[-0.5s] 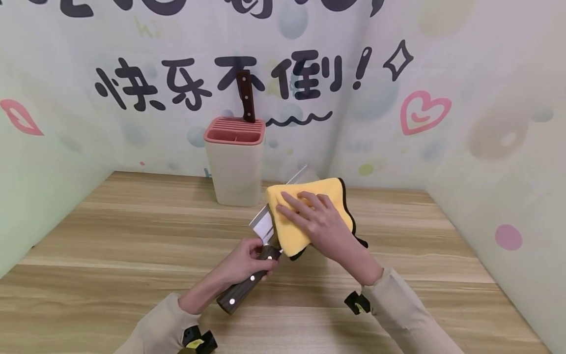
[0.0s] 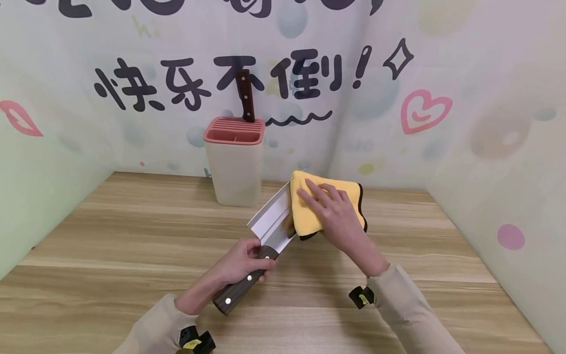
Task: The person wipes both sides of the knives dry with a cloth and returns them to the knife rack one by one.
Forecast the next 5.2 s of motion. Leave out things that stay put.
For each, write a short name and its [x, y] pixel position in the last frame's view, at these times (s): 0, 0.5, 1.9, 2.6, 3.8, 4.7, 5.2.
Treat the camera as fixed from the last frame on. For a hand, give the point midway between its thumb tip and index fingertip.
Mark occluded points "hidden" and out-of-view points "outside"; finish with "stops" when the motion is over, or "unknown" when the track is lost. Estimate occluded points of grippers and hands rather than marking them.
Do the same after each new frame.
cleaver with dark wooden handle: [271, 243] [266, 243] [264, 230] [272, 240] [281, 219] [257, 172] [231, 111]
yellow cloth with black trim: [327, 206] [341, 205] [340, 239] [336, 245] stops
left hand: [272, 263] [265, 265] [270, 247] [282, 253] [286, 217] [267, 155] [242, 89]
right hand: [309, 201] [327, 203] [307, 229] [277, 219] [281, 227] [269, 189] [271, 157]

